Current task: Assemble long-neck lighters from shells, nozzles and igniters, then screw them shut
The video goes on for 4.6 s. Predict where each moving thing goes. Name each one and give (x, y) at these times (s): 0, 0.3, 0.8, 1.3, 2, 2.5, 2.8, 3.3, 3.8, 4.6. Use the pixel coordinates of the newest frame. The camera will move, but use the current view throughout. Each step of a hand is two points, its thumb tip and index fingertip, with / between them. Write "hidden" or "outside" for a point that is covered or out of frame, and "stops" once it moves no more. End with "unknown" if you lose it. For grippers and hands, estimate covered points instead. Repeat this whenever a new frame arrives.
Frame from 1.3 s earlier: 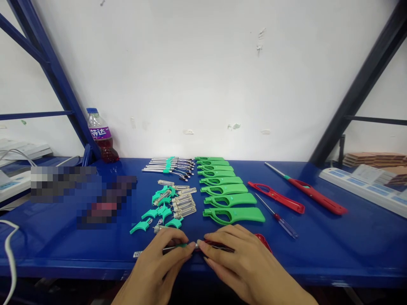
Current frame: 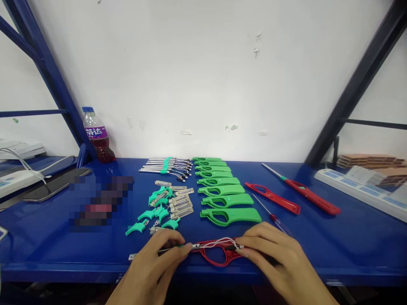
teal trigger with igniter: (170, 224) (170, 224) (170, 224) (170, 224) (167, 216) (208, 249) (217, 257) (218, 255) stops
left hand: (179, 251)/(193, 252) (179, 251)/(193, 250) (178, 252)/(195, 249) (156, 225)/(160, 223) (160, 213)/(169, 208) (175, 250)/(207, 238) (183, 260)/(216, 243) (192, 257)/(218, 243) (194, 258)/(218, 245) (193, 255)/(212, 242)

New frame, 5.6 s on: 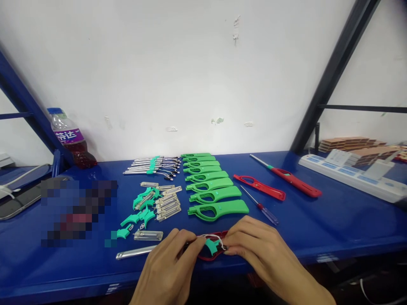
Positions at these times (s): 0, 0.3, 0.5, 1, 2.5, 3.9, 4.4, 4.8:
metal nozzle tube with teal collar and wires: (158, 248) (159, 247) (157, 250) (155, 254) (153, 255) (155, 251) (155, 251) (153, 255)
right hand: (228, 246)/(220, 251) (227, 246)/(221, 250) (226, 247)/(221, 251) (232, 237)/(220, 235) (221, 231)/(216, 232) (225, 243)/(223, 250) (223, 245)/(221, 247) (224, 245)/(220, 247)

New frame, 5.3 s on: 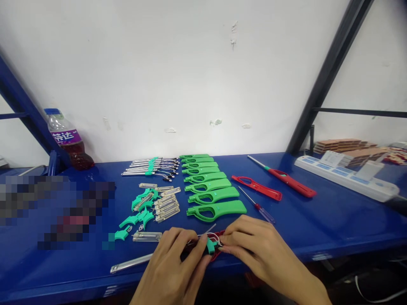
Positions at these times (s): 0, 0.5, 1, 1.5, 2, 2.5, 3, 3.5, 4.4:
metal nozzle tube with teal collar and wires: (153, 257) (153, 257) (154, 257) (154, 256) (158, 254) (159, 254) (159, 254) (160, 253) (161, 250)
left hand: (200, 253)/(209, 238) (197, 255)/(210, 243) (200, 259)/(210, 242) (194, 258)/(209, 243) (172, 250)/(189, 242) (163, 253)/(195, 244) (168, 251)/(194, 243) (169, 247)/(194, 239) (161, 252)/(196, 238)
right hand: (222, 246)/(222, 251) (223, 246)/(220, 248) (225, 247)/(220, 250) (224, 248)/(218, 247) (224, 247)/(220, 246) (222, 249)/(216, 243) (222, 250)/(216, 243) (249, 223)/(244, 227) (218, 232)/(209, 234)

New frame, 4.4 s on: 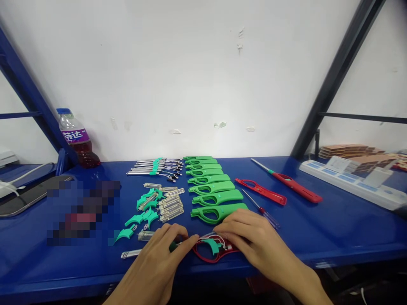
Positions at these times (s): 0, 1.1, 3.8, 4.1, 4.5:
clear plastic gas tank: (149, 236) (155, 235) (198, 257) stops
left hand: (165, 251)/(200, 239) (146, 231)/(152, 233) unknown
right hand: (222, 233)/(213, 235) (249, 221)/(244, 220) (207, 255)/(197, 250) stops

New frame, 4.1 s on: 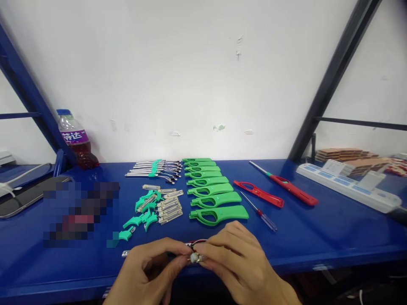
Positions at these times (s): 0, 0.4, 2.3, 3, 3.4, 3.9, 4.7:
clear plastic gas tank: (196, 258) (196, 257) (242, 222) (238, 241) (236, 242) (233, 235) (233, 220)
left hand: (193, 253)/(191, 258) (190, 253)/(190, 254) (195, 250)/(206, 248) (203, 253)/(211, 243) (200, 250)/(211, 240) (206, 230)/(214, 236) (203, 230)/(218, 223)
right hand: (206, 257)/(196, 251) (207, 257)/(196, 250) (242, 225)/(233, 221) (234, 235)/(222, 237) (228, 232)/(222, 240) (222, 228)/(218, 234) (230, 232)/(223, 215)

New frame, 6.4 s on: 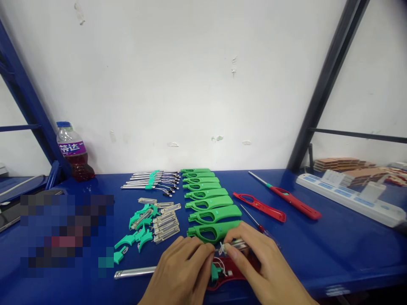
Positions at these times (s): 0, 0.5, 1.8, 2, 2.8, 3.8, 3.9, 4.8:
clear plastic gas tank: (233, 247) (232, 247) (232, 253) (231, 252) (231, 250) (232, 255) stops
left hand: (206, 252)/(217, 254) (208, 256)/(219, 256) (212, 258)/(219, 263) (210, 256)/(220, 261) (209, 251)/(219, 257) (208, 255)/(219, 264) stops
right hand: (226, 245)/(223, 250) (226, 248)/(222, 252) (227, 257)/(220, 255) (227, 257)/(220, 257) (227, 254)/(220, 257) (227, 258)/(222, 257) (227, 258)/(221, 258) (228, 255)/(224, 264)

